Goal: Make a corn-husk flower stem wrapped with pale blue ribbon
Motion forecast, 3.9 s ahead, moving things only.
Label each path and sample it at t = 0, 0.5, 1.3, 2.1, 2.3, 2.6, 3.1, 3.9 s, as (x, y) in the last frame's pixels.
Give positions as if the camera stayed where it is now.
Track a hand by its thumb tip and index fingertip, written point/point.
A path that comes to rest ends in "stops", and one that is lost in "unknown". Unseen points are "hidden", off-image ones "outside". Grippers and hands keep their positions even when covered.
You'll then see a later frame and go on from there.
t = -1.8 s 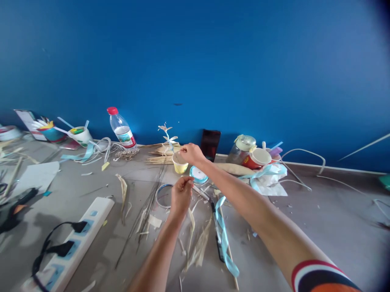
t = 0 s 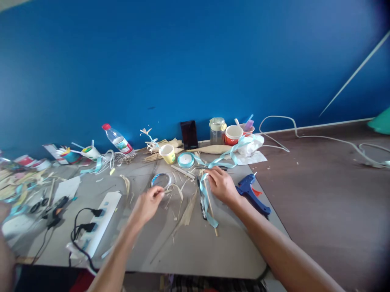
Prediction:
flat pale corn-husk piece: (188, 212) (181, 199) (176, 172) (176, 173) (175, 174) (174, 173) (174, 169) (176, 172)
left hand: (164, 195)/(165, 195) (170, 209)/(168, 214) (189, 178)/(194, 178) (191, 181)/(195, 178) (191, 180)/(195, 177) (189, 178)/(191, 183) (180, 173)/(181, 178) (184, 180)/(186, 182)
right hand: (210, 175)/(204, 173) (215, 171)/(209, 169) (227, 178)/(227, 180) (207, 181)/(207, 185) (203, 180)/(204, 185) (200, 187)/(200, 190) (206, 178)/(205, 184) (211, 173)/(207, 175)

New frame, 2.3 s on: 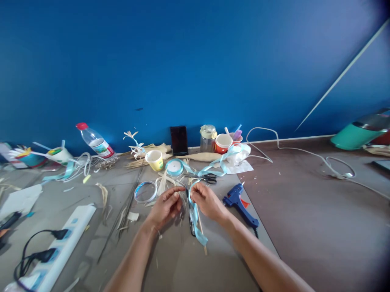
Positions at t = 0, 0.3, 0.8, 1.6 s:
left hand: (179, 193)/(184, 189) (177, 191)/(179, 195) (167, 185)/(169, 190) (171, 192)/(174, 193)
right hand: (193, 193)/(193, 198) (189, 201)/(189, 204) (196, 190)/(194, 197) (201, 184)/(197, 186)

